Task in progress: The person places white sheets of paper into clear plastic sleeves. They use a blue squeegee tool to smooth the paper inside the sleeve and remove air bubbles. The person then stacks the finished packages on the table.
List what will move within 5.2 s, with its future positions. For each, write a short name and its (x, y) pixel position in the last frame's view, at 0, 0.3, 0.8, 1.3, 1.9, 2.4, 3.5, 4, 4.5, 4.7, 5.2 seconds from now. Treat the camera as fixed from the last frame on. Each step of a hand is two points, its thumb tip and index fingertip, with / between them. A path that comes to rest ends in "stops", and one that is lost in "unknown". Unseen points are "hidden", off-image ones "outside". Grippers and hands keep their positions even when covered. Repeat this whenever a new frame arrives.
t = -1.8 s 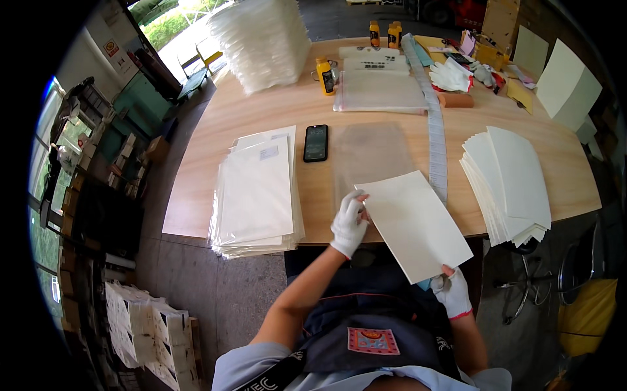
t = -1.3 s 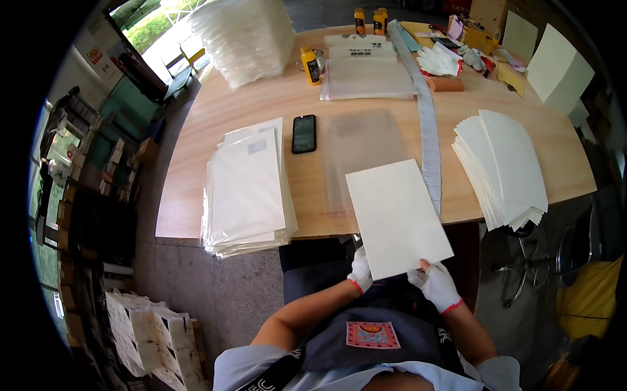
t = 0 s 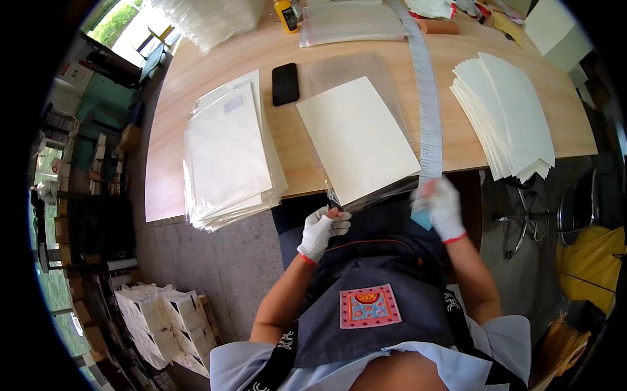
white paper sheet: (358, 140) (363, 143) (357, 146) (352, 145) (352, 147) (352, 147) (349, 181) (229, 146) (231, 152) stops
clear plastic sleeve: (358, 143) (363, 147) (356, 148) (351, 147) (351, 149) (351, 149) (347, 181) (229, 146) (231, 152) stops
long strip of labels: (426, 83) (426, 83) (426, 83) (426, 83) (434, 86) (433, 69) (439, 72) stops
small printed label: hidden hidden hidden hidden (435, 206) (431, 209) (361, 135) (237, 100) stops
left hand: (334, 207)/(339, 215) (323, 218)/(322, 219) (327, 204)/(319, 211) (317, 204)/(316, 198) (425, 199)/(427, 199) (403, 200)/(410, 205) (313, 224)/(316, 211) (207, 213)/(200, 198) (225, 238)/(217, 232) (264, 235)/(256, 223) (348, 169)/(350, 152)
right hand: (426, 187)/(426, 189) (473, 237)/(480, 241) (408, 186)/(417, 184) (367, 214)/(365, 191) (448, 217)/(452, 209) (440, 208)/(447, 204) (391, 216)/(394, 222) (273, 163)/(293, 166) (519, 161)/(512, 157) (519, 154)/(509, 155) (549, 139)/(544, 137)

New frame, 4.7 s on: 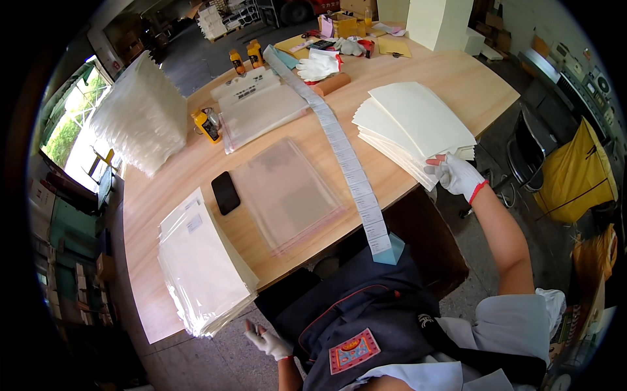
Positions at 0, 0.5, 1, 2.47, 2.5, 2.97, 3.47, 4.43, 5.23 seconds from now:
white paper sheet: (423, 119) (422, 108) (368, 197) (345, 233) (346, 233) (330, 224) (301, 209) (310, 218) (303, 226)
clear plastic sleeve: (288, 195) (288, 195) (282, 189) (282, 200) (285, 199) (303, 209) (300, 213) (310, 221) (302, 228)
left hand: (259, 329)/(247, 321) (301, 247)/(296, 233) (283, 228)/(283, 218) (298, 239)/(270, 236) (301, 237)/(271, 237) (349, 262)/(348, 255) (309, 274)/(313, 272) (301, 290)/(302, 290) (292, 286)/(290, 287)
right hand: (437, 155)/(430, 161) (460, 122)/(455, 124) (437, 191)/(423, 187) (398, 245)/(393, 247) (398, 247)/(393, 249) (374, 242)/(367, 241) (335, 265)/(331, 266) (457, 247)/(463, 248) (378, 220)/(383, 215)

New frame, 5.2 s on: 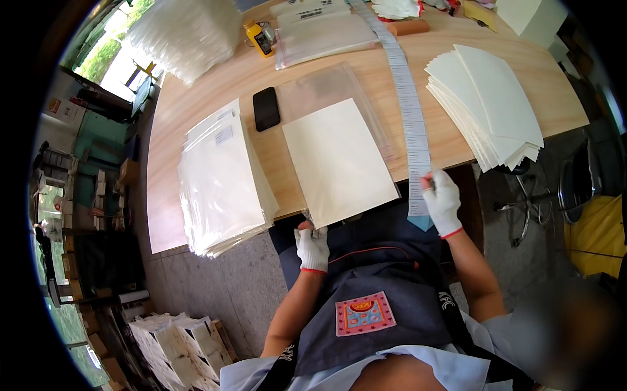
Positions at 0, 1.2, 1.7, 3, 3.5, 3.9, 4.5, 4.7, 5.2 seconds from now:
white paper sheet: (340, 162) (339, 172) (341, 191) (219, 185) stops
white paper sheet: (498, 94) (498, 94) (498, 94) (498, 94) (501, 93) (497, 121) (484, 120) (406, 191) (392, 172)
clear plastic sleeve: (339, 164) (338, 174) (340, 192) (219, 185) stops
small printed label: hidden (366, 180) (348, 141) (219, 138) stops
left hand: (311, 222)/(308, 223) (316, 234)/(315, 235) (317, 248)/(319, 244) (214, 259)/(213, 256) (278, 251)/(267, 237) (329, 185)/(331, 164) (316, 161)/(318, 150) (315, 158)/(317, 149) (310, 158)/(315, 145)
right hand: (422, 182)/(428, 178) (373, 175)/(376, 174) (372, 149)/(383, 145) (489, 134)/(491, 132) (494, 130)/(497, 128) (520, 172)/(517, 174) (519, 170)/(517, 163) (471, 201)/(461, 195) (435, 207)/(429, 206)

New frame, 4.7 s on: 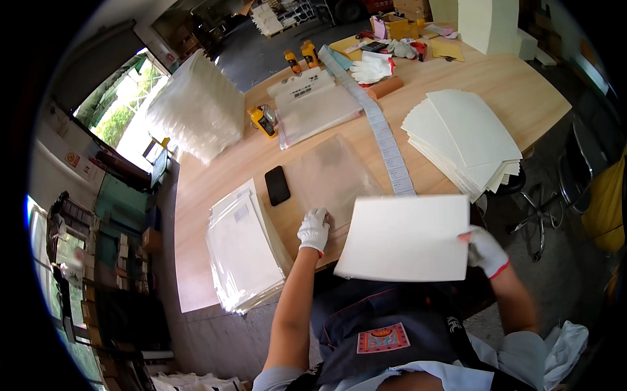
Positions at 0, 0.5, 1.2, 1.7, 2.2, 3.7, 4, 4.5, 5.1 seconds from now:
white paper sheet: (406, 239) (393, 225) (382, 232) (351, 208) (351, 209) (346, 223) (346, 223) (346, 223) (355, 253)
clear plastic sleeve: (335, 187) (333, 191) (351, 210) (349, 212) (349, 212) (345, 225) (345, 225) (345, 225) (355, 254)
long strip of labels: (382, 132) (382, 132) (382, 132) (382, 132) (382, 132) (382, 132) (390, 154) (384, 143) (380, 134)
small printed label: hidden hidden hidden hidden hidden hidden (421, 258) (411, 251) (357, 207)
left hand: (325, 224)/(326, 215) (320, 224)/(322, 213) (370, 263)/(376, 257) (352, 272)/(357, 271) (348, 273)/(354, 275) (345, 279)/(350, 275) (404, 256)/(407, 252) (391, 259)/(396, 257) (340, 302)/(345, 300)
right hand: (463, 232)/(453, 230) (435, 247)/(429, 247) (413, 262)/(409, 260) (378, 265)/(373, 268) (360, 275)/(360, 269) (429, 234)/(436, 221) (433, 252)/(434, 243) (428, 248)/(431, 243) (358, 199)/(362, 195)

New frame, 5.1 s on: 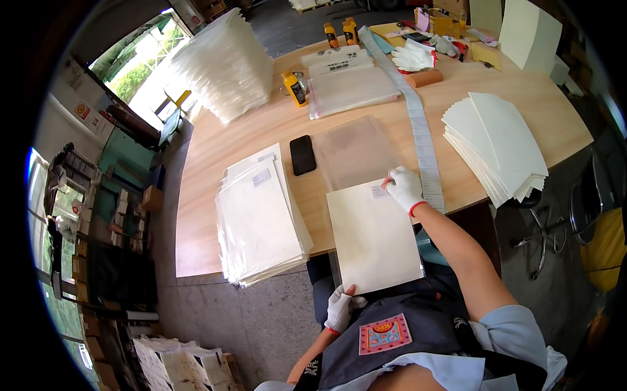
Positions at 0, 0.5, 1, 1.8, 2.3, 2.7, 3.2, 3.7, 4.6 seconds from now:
white paper sheet: (374, 238) (365, 231) (260, 212) (260, 218) stops
white paper sheet: (507, 134) (507, 134) (507, 134) (508, 138) (510, 157) (502, 153) (424, 232) (419, 212) (375, 186)
clear plastic sleeve: (373, 239) (363, 231) (260, 212) (260, 218) stops
clear plastic sleeve: (359, 158) (359, 158) (359, 158) (359, 158) (359, 158) (367, 169) (364, 163) (366, 171) (373, 189)
small printed label: (380, 192) (378, 190) (263, 172) stops
left hand: (351, 287)/(356, 285) (330, 274)/(333, 265) (236, 274)/(227, 261) (313, 276)/(308, 266) (352, 253)/(356, 246) (374, 219)/(374, 205) (350, 201)/(351, 193) (349, 205)/(353, 193) (376, 248)/(379, 248)
right hand: (386, 183)/(390, 180) (401, 260)/(402, 264) (298, 229)/(309, 229) (501, 175)/(503, 169) (515, 208)/(518, 208) (531, 188)/(529, 188) (484, 234)/(472, 230) (459, 244)/(452, 242) (410, 243)/(399, 245)

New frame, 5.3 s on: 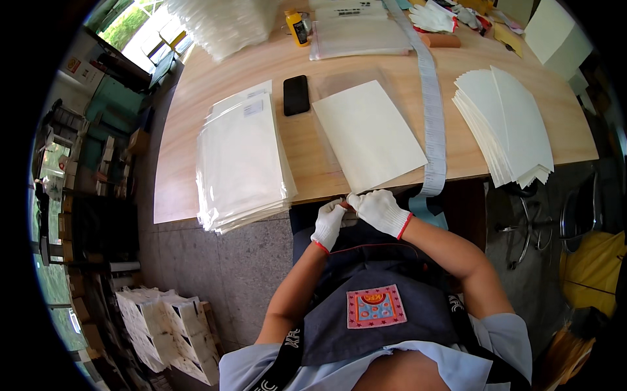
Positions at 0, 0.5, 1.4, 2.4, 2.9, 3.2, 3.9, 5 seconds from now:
white paper sheet: (369, 135) (372, 148) (354, 159) (355, 157) (356, 192) (356, 190) (243, 157) (240, 164)
clear plastic sleeve: (367, 138) (371, 150) (353, 160) (354, 158) (355, 193) (355, 191) (243, 157) (240, 164)
small printed label: hidden hidden hidden (422, 208) (366, 148) (367, 145) (245, 117) (246, 118)
left hand: (345, 200)/(351, 204) (338, 217)/(337, 216) (330, 220)/(335, 216) (373, 209)/(377, 210) (331, 243)/(334, 243) (323, 239)/(327, 237) (208, 223)/(201, 208) (351, 176)/(348, 157)
right hand: (358, 208)/(359, 200) (485, 247)/(487, 250) (440, 189)/(444, 189) (430, 204)/(434, 199) (376, 138)/(378, 140) (385, 156)/(398, 155) (280, 182)/(290, 182) (553, 165)/(550, 162)

